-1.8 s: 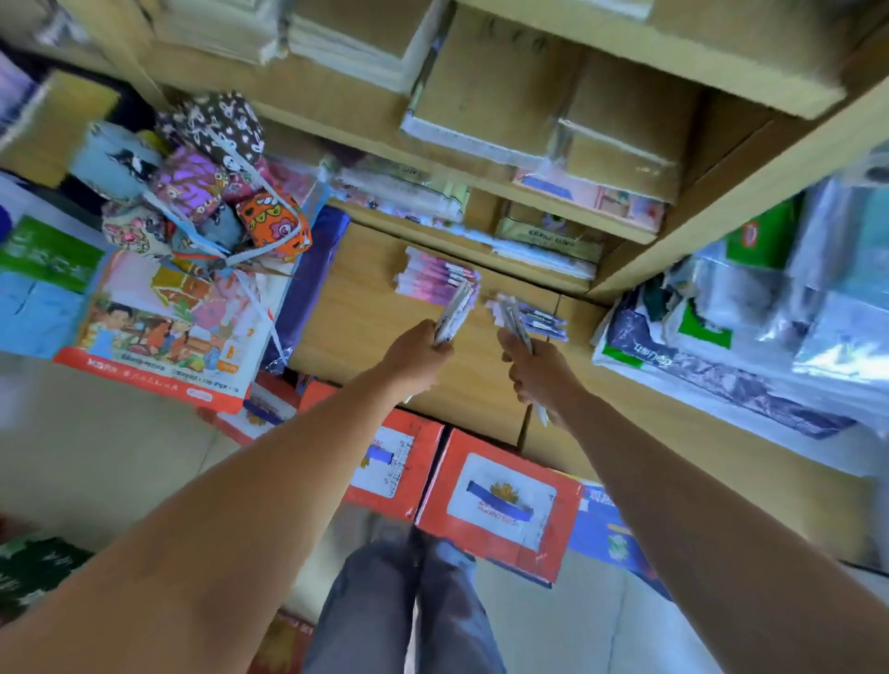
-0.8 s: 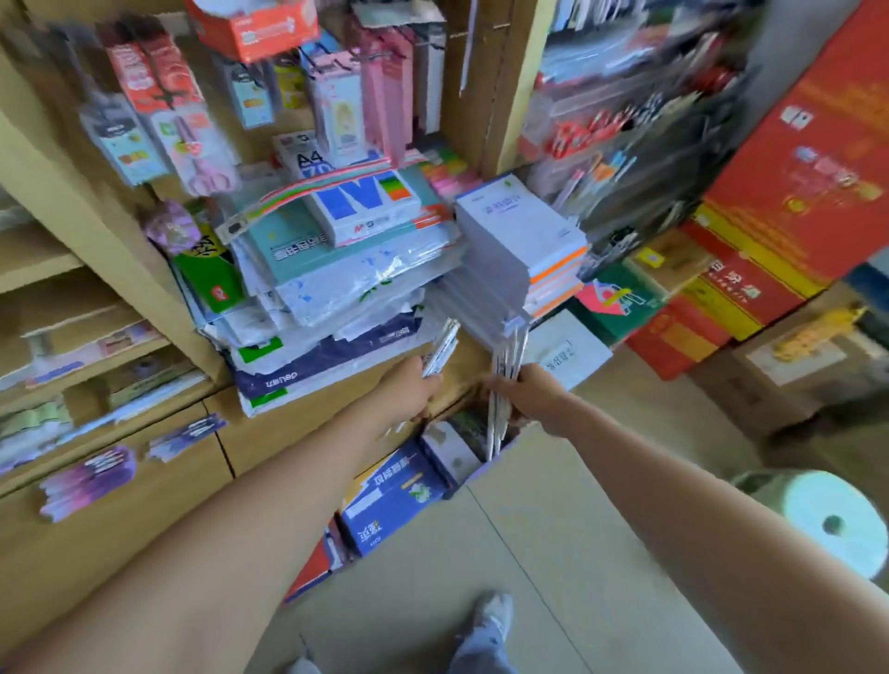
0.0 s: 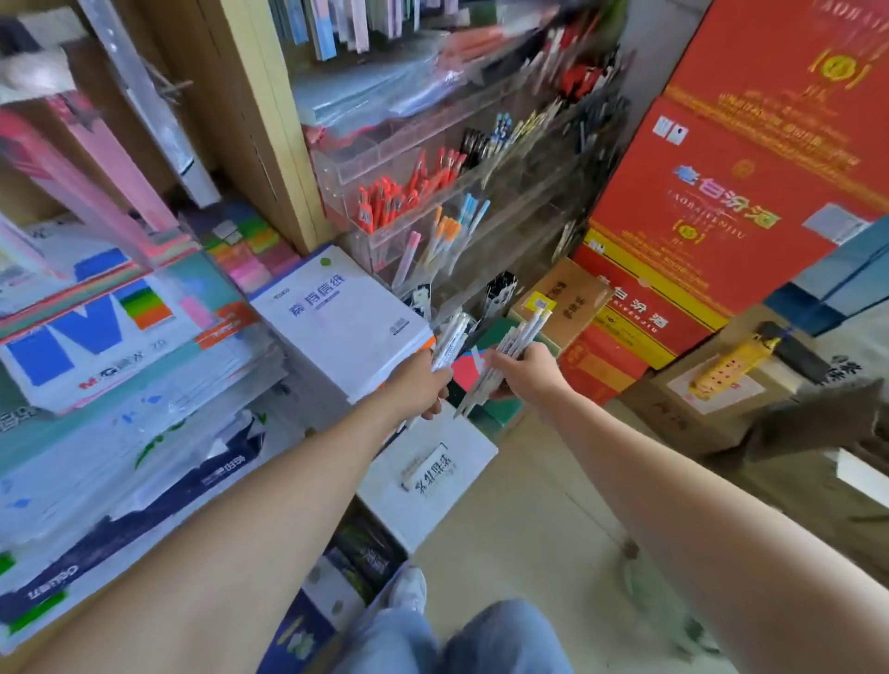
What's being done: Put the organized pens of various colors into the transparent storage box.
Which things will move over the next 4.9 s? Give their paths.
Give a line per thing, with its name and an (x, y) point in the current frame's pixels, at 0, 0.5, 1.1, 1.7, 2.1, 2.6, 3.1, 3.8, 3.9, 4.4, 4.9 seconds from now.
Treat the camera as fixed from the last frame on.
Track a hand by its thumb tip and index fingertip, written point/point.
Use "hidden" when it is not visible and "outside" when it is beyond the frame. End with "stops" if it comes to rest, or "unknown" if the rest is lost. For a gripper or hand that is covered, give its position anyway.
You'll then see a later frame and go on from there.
dark-patterned white pens: (506, 357) (529, 225) (505, 186) (482, 219) (488, 198) stops
bunch of white pens: (444, 352) (481, 226) (475, 213) (475, 207) (487, 201) (540, 181) (552, 153) (529, 164) (526, 169) (515, 184) (530, 176)
left hand: (448, 369)/(442, 369) (482, 245)/(476, 248) (479, 229)/(465, 232) (479, 226)/(471, 232) (489, 216)/(484, 220) (545, 196)/(542, 199) (554, 176)/(551, 178) (522, 233)/(494, 209) (520, 234)/(494, 209) (518, 226)/(496, 209) (492, 248)/(486, 250)
right hand: (484, 352)/(487, 368) (519, 214)/(525, 222) (500, 173)/(507, 183) (498, 198)/(494, 199) (495, 181)/(497, 193) (517, 180)/(523, 185) (529, 167)/(538, 166) (518, 167)/(528, 166) (513, 178)/(522, 174) (519, 189)/(520, 180) (497, 227)/(494, 228)

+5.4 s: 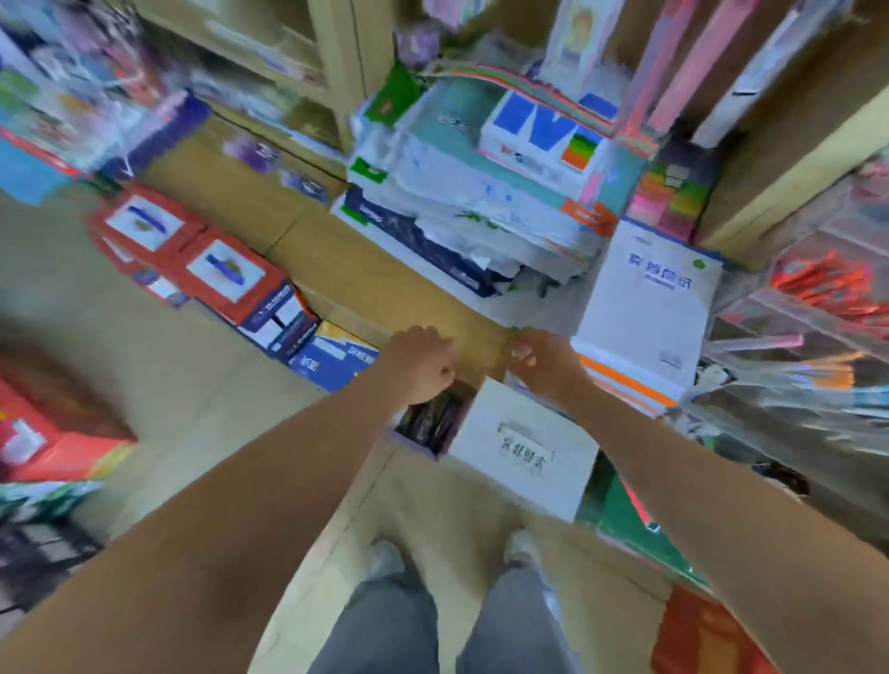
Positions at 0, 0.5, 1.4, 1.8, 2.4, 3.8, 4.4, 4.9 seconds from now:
dark blue pens with frosted caps: (303, 185) (303, 185) (303, 185) (303, 185) (298, 195) (283, 170) (273, 190) (266, 187)
pink and lilac pens: hidden (247, 159) (247, 159) (247, 159) (247, 159) (252, 164) (217, 186) (214, 180)
pink and purple pens: (251, 153) (251, 153) (251, 153) (251, 153) (251, 153) (253, 152) (223, 172) (222, 168)
pink and red pens: hidden (258, 145) (258, 145) (258, 145) (258, 145) (263, 150) (237, 177) (237, 175)
left hand: (449, 362)/(447, 355) (282, 284)/(282, 268) (240, 215)/(253, 200) (251, 202)/(257, 196) (249, 205)/(260, 196) (240, 170)/(264, 142) (220, 181)/(249, 175) (225, 181)/(201, 170)
right hand: (509, 362)/(503, 350) (339, 275)/(340, 265) (277, 239)/(289, 223) (297, 199)/(305, 188) (297, 209)/(309, 197) (272, 175)/(277, 176) (260, 194)/(268, 197) (254, 191)/(260, 192)

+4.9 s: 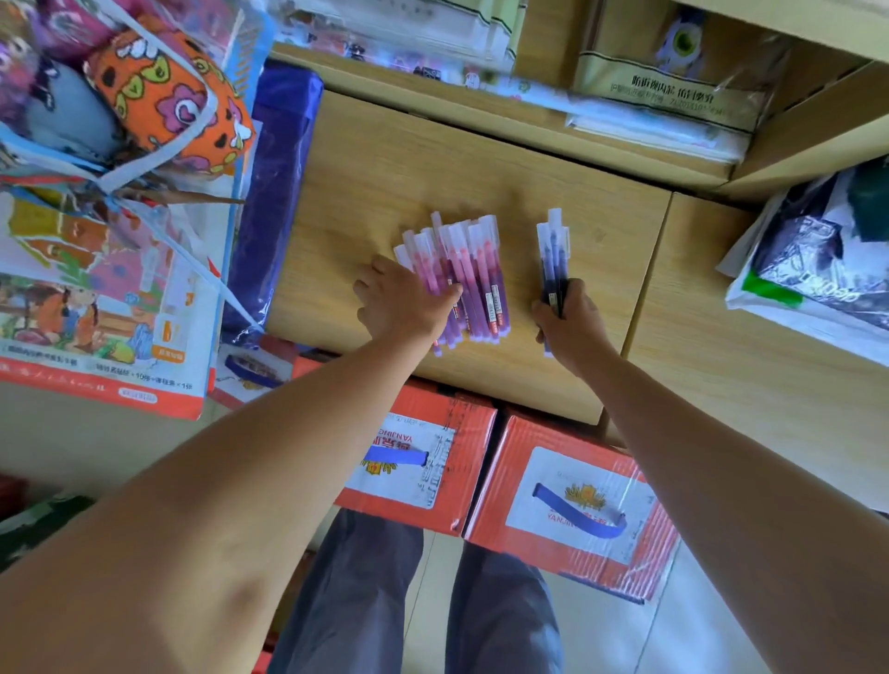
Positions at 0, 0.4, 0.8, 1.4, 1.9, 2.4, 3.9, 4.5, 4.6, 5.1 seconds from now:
dark blue pens with frosted caps: (554, 278) (558, 277) (557, 276) (569, 283) (647, 314) outside outside outside outside outside
pink and lilac pens: (426, 285) (440, 299) (431, 289) (432, 284) (462, 264) outside outside outside outside outside
left hand: (455, 284)/(382, 265) (458, 286)/(425, 278) (435, 275)/(417, 271) (434, 283)/(415, 278) (485, 249)/(469, 260) outside outside outside outside outside
right hand: (537, 297)/(549, 294) (542, 298)/(553, 293) (543, 297)/(552, 288) (553, 306)/(562, 300) (621, 340)/(629, 336) outside outside outside outside outside

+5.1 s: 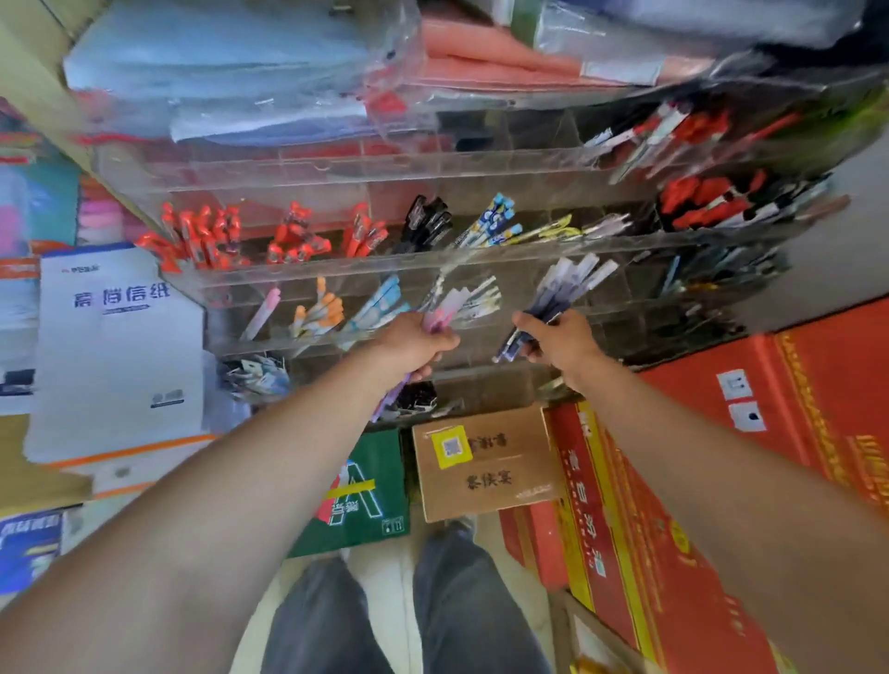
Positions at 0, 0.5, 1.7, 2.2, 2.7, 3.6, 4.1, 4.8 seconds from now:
dark blue pens with frosted caps: (551, 306) (572, 277) (543, 290) (526, 291) stops
pink and lilac pens: (425, 342) (443, 332) (433, 347) (440, 351) (455, 387) (433, 373) (371, 358) (325, 375)
left hand: (457, 339)/(448, 343) (471, 328)/(465, 332) (460, 348)/(460, 348) (467, 355)/(459, 357) (486, 394)/(484, 391) (412, 403)/(414, 387) (319, 411)/(304, 373) (300, 430)/(306, 383)
right hand: (515, 318)/(523, 329) (530, 276)/(541, 285) (528, 292)/(536, 289) (540, 293)/(554, 302) (470, 353)/(480, 346) (428, 354)/(432, 362) (380, 346)/(383, 345) (331, 356)/(336, 354)

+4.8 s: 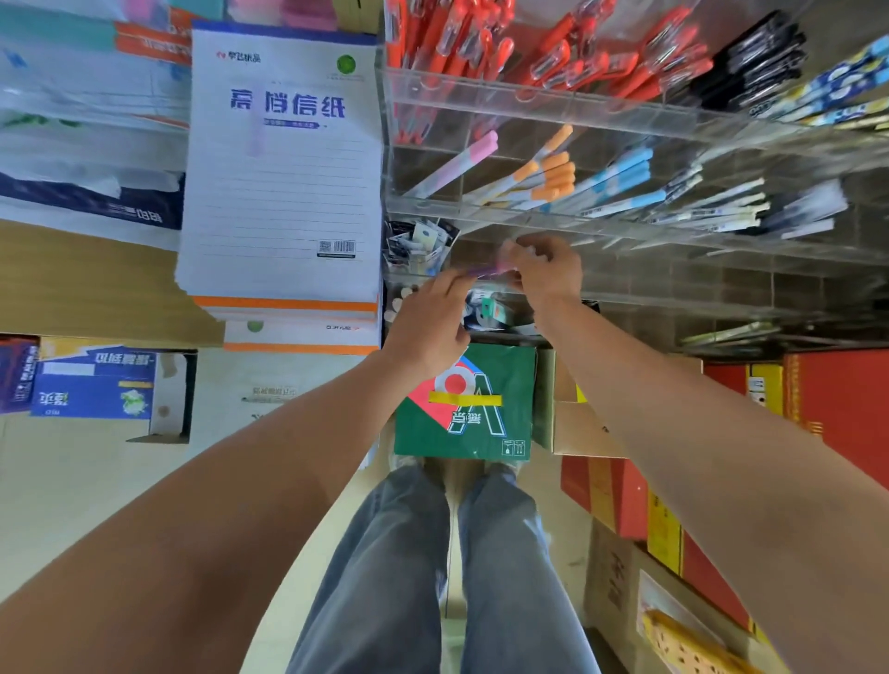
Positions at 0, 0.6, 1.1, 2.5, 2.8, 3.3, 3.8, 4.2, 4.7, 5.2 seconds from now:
left hand: (459, 324)/(473, 271) (433, 324)/(442, 309) (50, 358)/(59, 362) outside outside outside outside outside outside outside
right hand: (510, 243)/(517, 242) (485, 280)/(480, 290) (47, 327)/(82, 341) outside outside outside outside outside outside outside

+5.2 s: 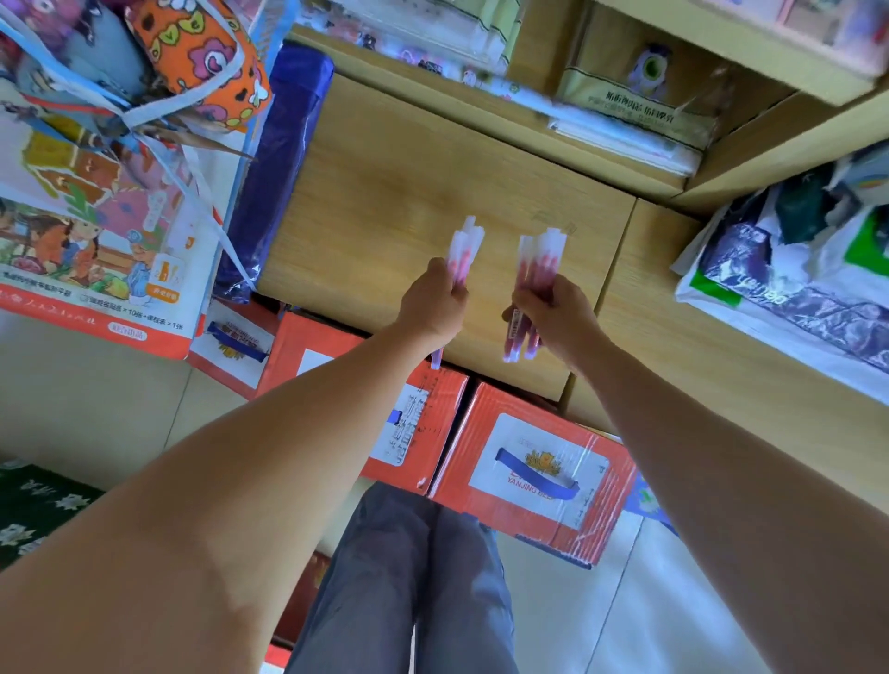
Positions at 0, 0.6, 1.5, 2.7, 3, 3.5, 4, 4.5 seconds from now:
pink and purple pens: (454, 281) (831, 461) outside outside outside outside outside outside
pink and red pens: (532, 295) outside outside outside outside outside outside outside
left hand: (459, 280)/(451, 282) (882, 503)/(854, 488) outside outside outside outside outside outside
right hand: (518, 298)/(517, 304) outside outside outside outside outside outside outside

